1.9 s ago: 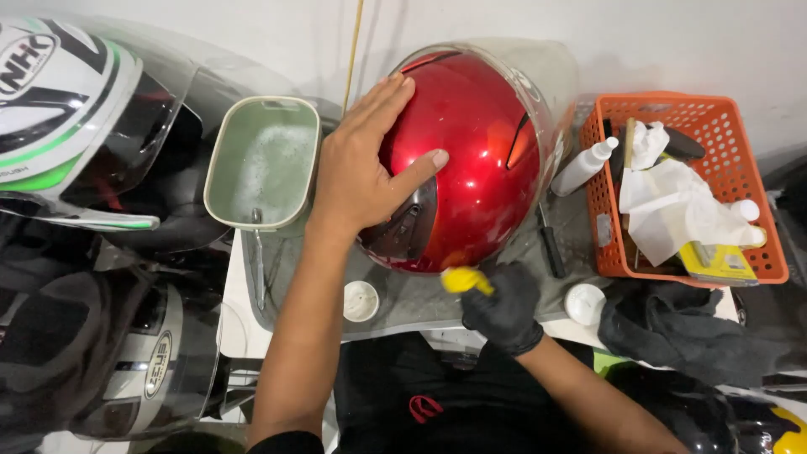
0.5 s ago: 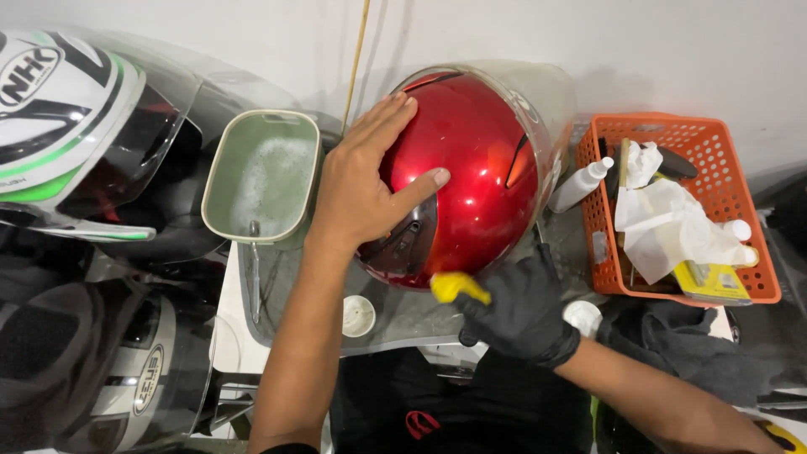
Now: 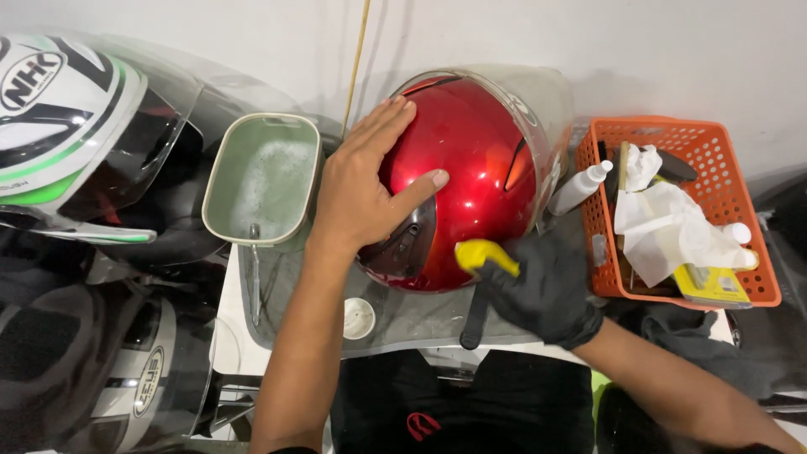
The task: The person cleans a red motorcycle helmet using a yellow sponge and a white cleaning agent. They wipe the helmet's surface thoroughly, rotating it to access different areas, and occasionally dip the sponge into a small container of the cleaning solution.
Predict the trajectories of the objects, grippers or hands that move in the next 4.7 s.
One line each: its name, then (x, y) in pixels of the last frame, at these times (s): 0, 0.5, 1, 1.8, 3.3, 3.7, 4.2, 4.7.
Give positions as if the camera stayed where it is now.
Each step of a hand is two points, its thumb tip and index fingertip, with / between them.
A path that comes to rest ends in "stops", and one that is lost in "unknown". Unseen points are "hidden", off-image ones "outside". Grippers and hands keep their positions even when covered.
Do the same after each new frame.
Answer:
yellow sponge cloth: (484, 257) (461, 289) (493, 234) (473, 246) (467, 211) (473, 239) (453, 241) (466, 208)
left hand: (443, 175)/(414, 107) (442, 176)/(413, 106) (444, 173)/(415, 105) (443, 172)/(415, 107) (432, 169)/(415, 110) (434, 168)/(415, 109) (425, 159)/(416, 109) (423, 157)/(415, 108)
right hand: (475, 268)/(479, 249) (456, 297)/(475, 277) (487, 244)/(485, 225) (468, 263)/(470, 242) (467, 245)/(456, 211) (477, 276)/(469, 241) (456, 270)/(455, 237) (454, 246)/(460, 215)

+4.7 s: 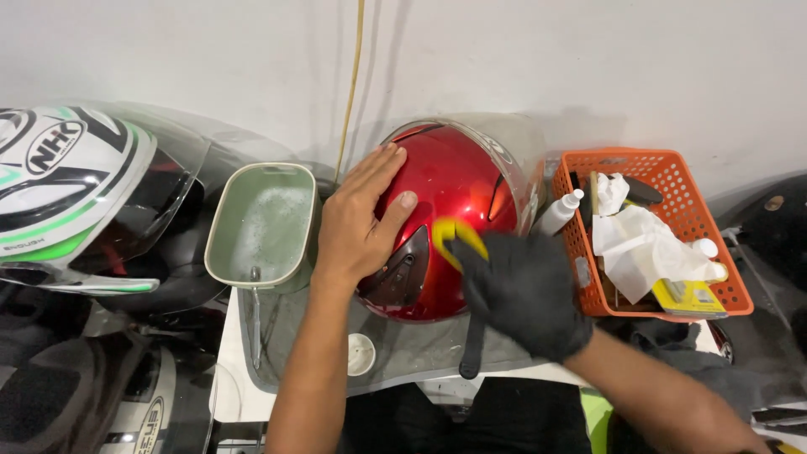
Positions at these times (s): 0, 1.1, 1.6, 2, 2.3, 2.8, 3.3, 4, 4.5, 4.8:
yellow sponge cloth: (456, 238) (439, 177) (447, 195) (457, 216) (453, 205) (457, 231) (432, 319) (478, 242) (491, 242) (453, 321)
left hand: (415, 195)/(405, 154) (401, 186)/(405, 151) (401, 187)/(405, 152) (401, 184)/(405, 150) (400, 181)/(405, 150) (394, 178)/(404, 149) (393, 176)/(406, 151) (397, 176)/(408, 152) stops
right hand: (448, 273)/(451, 245) (438, 217)/(429, 179) (442, 237)/(436, 198) (457, 264)/(444, 215) (461, 247)/(443, 198) (463, 274)/(443, 227) (448, 336)/(419, 311) (477, 270)/(469, 234) (488, 266)/(488, 237) (457, 347)/(449, 322)

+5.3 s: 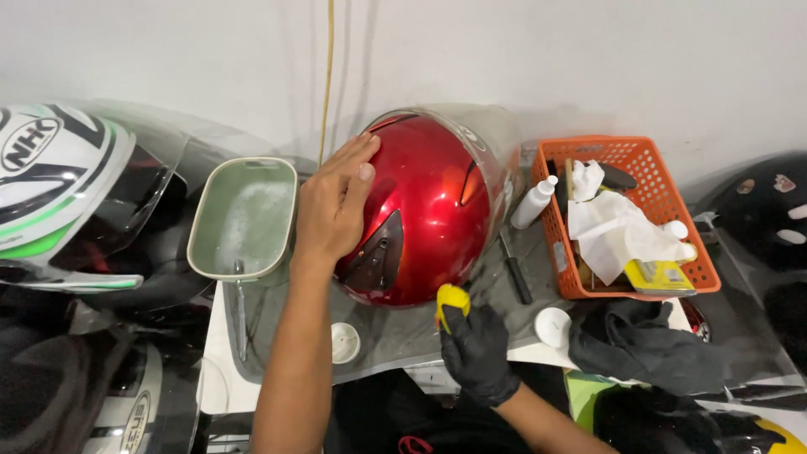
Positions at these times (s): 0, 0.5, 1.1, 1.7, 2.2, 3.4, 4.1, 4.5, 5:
yellow sponge cloth: (451, 303) (470, 293) (453, 274) (527, 325) (531, 344) (439, 365) (528, 292) (497, 270) (487, 269)
small white jar of cleaning paste: (343, 343) (343, 343) (343, 343) (343, 343) (343, 343) (414, 372) (330, 332) (338, 326) (338, 326)
left hand: (368, 165)/(380, 140) (368, 164)/(380, 139) (368, 164)/(381, 139) (324, 359)/(319, 333) (367, 377)/(307, 340) (427, 384)/(410, 350) (347, 350)/(305, 310) (341, 304)/(297, 258) (394, 173)/(387, 133)
right hand: (447, 333)/(445, 303) (463, 321)/(468, 288) (458, 303)/(454, 276) (540, 322)/(528, 288) (540, 332)/(518, 328) (451, 397)/(427, 366) (524, 307)/(537, 280) (485, 283)/(499, 259) (478, 286)/(480, 263)

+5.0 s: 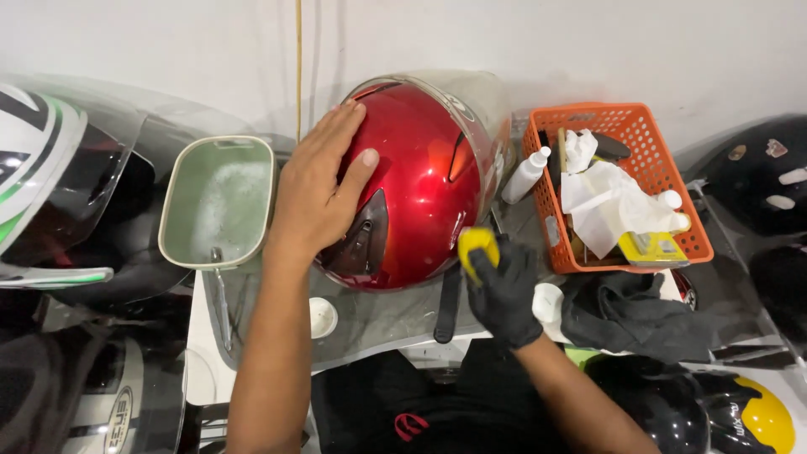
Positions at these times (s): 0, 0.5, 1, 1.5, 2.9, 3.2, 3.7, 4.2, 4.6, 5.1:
yellow sponge cloth: (477, 250) (479, 223) (423, 281) (449, 257) (456, 256) (441, 275) (453, 250) (423, 279) (421, 253) (405, 285)
left hand: (374, 153)/(364, 109) (371, 152)/(364, 110) (371, 150)/(366, 113) (372, 150)/(367, 113) (367, 147)/(364, 109) (367, 148)/(365, 110) (371, 148)/(366, 110) (367, 150)/(365, 112) (363, 151)/(364, 111) (355, 157)/(361, 111)
right hand: (468, 267)/(470, 244) (463, 246)/(472, 219) (418, 301)/(411, 278) (449, 261)/(471, 252) (461, 292)/(453, 252) (441, 300)/(434, 273) (456, 262)/(468, 236) (420, 288)/(433, 275) (408, 276)/(440, 235) (417, 296)/(424, 283)

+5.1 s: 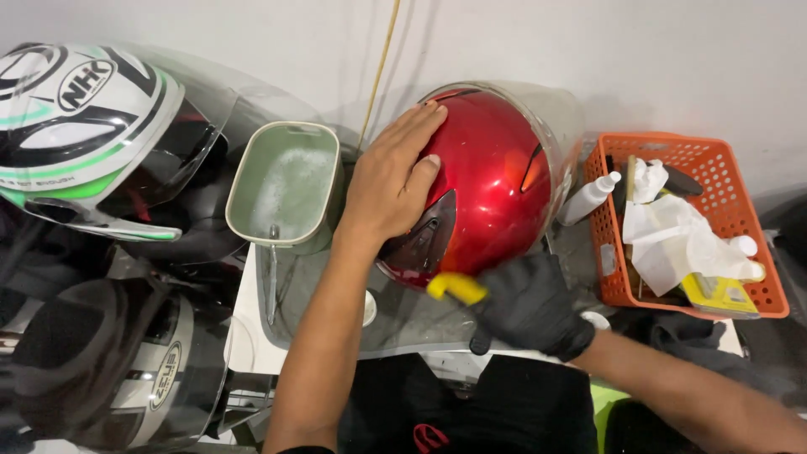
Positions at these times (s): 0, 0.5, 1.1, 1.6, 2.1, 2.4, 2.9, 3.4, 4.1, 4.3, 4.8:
red motorcycle helmet: (472, 185) (472, 185) (461, 182) (459, 180) (456, 183) (455, 189) (462, 229) (466, 215) (460, 217) (457, 214) (458, 208)
yellow sponge cloth: (455, 289) (427, 302) (419, 284) (406, 281) (425, 296) (586, 268) (569, 255) (568, 208) (561, 294) (547, 278) (559, 268)
left hand: (433, 156)/(445, 112) (435, 156)/(444, 109) (436, 159)/(442, 110) (435, 157)/(442, 110) (435, 156)/(443, 110) (355, 143)/(366, 121) (416, 238)/(368, 173) (425, 215)/(393, 154) (403, 334)/(340, 251) (419, 325)/(351, 231) (416, 320)/(342, 225)
right hand: (466, 302)/(475, 290) (429, 303)/(433, 296) (441, 292)/(411, 279) (430, 291)/(407, 272) (448, 322)/(439, 301) (581, 275)/(596, 252) (573, 248)/(586, 219) (566, 176)/(569, 155) (538, 317)/(572, 311) (562, 296)/(581, 279) (571, 272)/(588, 245)

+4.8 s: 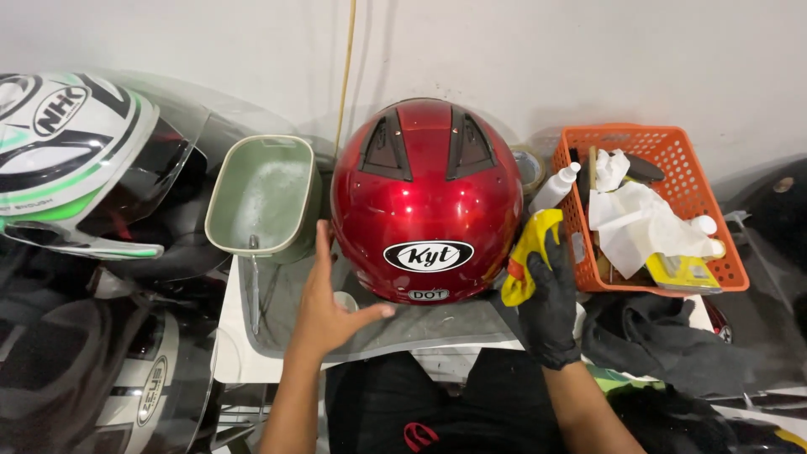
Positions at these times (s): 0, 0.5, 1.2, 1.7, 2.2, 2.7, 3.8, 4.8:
yellow sponge cloth: (531, 255) (555, 293) (457, 367) (477, 348) (539, 297) (492, 276) (496, 272) (511, 245)
small white jar of cleaning paste: (344, 304) (335, 311) (410, 358) (411, 352) (342, 321) (355, 305) stops
left hand: (393, 312)/(316, 225) (359, 329)/(320, 292) (426, 365)/(404, 332) (425, 363)/(408, 325) (362, 338)/(334, 300) (331, 278)/(311, 263) (454, 156)/(445, 102) (452, 150)/(443, 104)
right hand: (541, 258)/(556, 231) (566, 304)/(555, 276) (454, 386)/(444, 361) (480, 373)/(463, 345) (542, 302)/(544, 278) (491, 291)/(497, 267) (470, 298)/(493, 258) (464, 292)/(506, 250)

